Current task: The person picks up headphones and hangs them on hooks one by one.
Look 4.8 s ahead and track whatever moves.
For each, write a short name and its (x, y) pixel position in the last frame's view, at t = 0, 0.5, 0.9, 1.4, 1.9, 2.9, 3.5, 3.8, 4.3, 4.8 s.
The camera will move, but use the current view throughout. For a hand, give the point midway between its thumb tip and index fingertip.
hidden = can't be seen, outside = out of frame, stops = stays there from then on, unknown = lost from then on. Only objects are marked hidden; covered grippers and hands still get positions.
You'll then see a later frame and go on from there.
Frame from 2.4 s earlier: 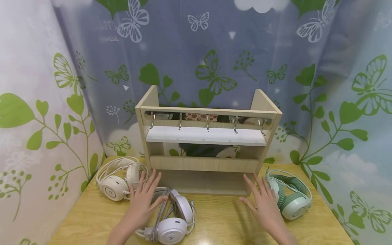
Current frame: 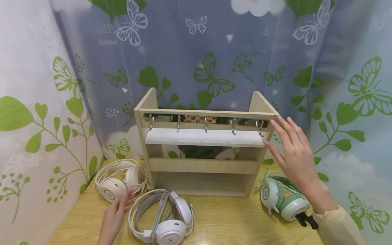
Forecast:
white headphones with grey cable: (163, 218) (163, 218) (163, 218) (163, 218) (164, 216) (165, 216) (167, 214) (168, 214) (170, 212) (171, 210)
left hand: (133, 188) (132, 195) (132, 199) (134, 204) (135, 208) (138, 206) (139, 199) (140, 198) (144, 190) (150, 182)
right hand: (265, 132) (257, 123) (250, 119) stops

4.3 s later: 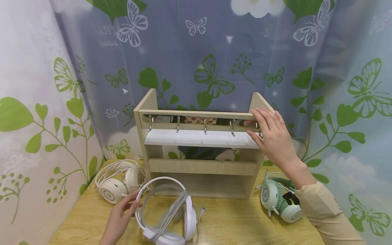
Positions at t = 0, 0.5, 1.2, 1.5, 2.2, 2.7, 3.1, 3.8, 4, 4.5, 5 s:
white headphones with grey cable: (168, 213) (170, 211) (173, 209) (173, 209) (173, 209) (173, 210) (174, 210) (175, 208) (175, 207) (173, 203) (168, 195)
left hand: (144, 191) (149, 183) (156, 178) (155, 179) (154, 180) (154, 185) (155, 183) (158, 181) (159, 179) (157, 177) (152, 170)

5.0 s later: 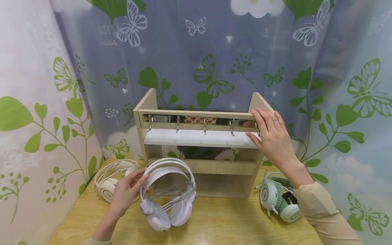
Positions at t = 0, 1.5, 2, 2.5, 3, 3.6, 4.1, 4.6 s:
white headphones with grey cable: (168, 195) (157, 182) (155, 178) (152, 174) (149, 167) (149, 165) (151, 165) (151, 161)
left hand: (152, 170) (141, 157) (138, 152) (136, 148) (132, 142) (132, 139) stops

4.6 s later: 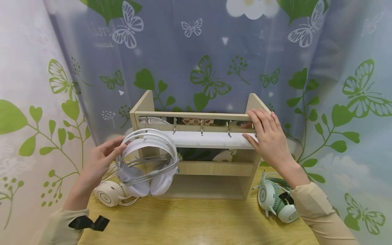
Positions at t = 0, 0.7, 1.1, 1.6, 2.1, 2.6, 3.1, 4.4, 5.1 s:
left hand: (131, 142) (130, 141) (130, 140) (129, 141) (127, 143) (121, 148) (113, 154) (114, 171) (120, 175)

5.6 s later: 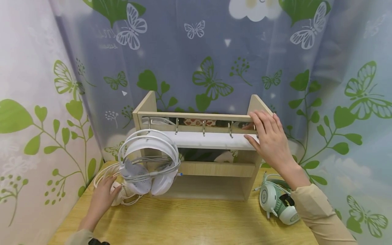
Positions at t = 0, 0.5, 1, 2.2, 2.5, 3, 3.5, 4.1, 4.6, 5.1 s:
cream headphones: (118, 186) (118, 187) (118, 189) (117, 197) (117, 200) (118, 205) stops
left hand: (123, 178) (123, 180) (122, 183) (119, 193) (119, 197) (120, 202) (120, 204) (108, 187) (97, 183) (95, 192)

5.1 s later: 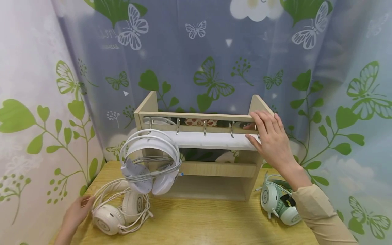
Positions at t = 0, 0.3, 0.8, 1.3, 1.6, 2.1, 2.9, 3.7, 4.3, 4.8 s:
cream headphones: (121, 208) (121, 208) (121, 208) (121, 207) (120, 207) (119, 207) (116, 206) (110, 208) (101, 210) (93, 213)
left hand: (97, 191) (98, 195) (98, 198) (102, 200) (101, 199) (99, 196) (94, 188) (93, 183) (82, 186) (72, 186)

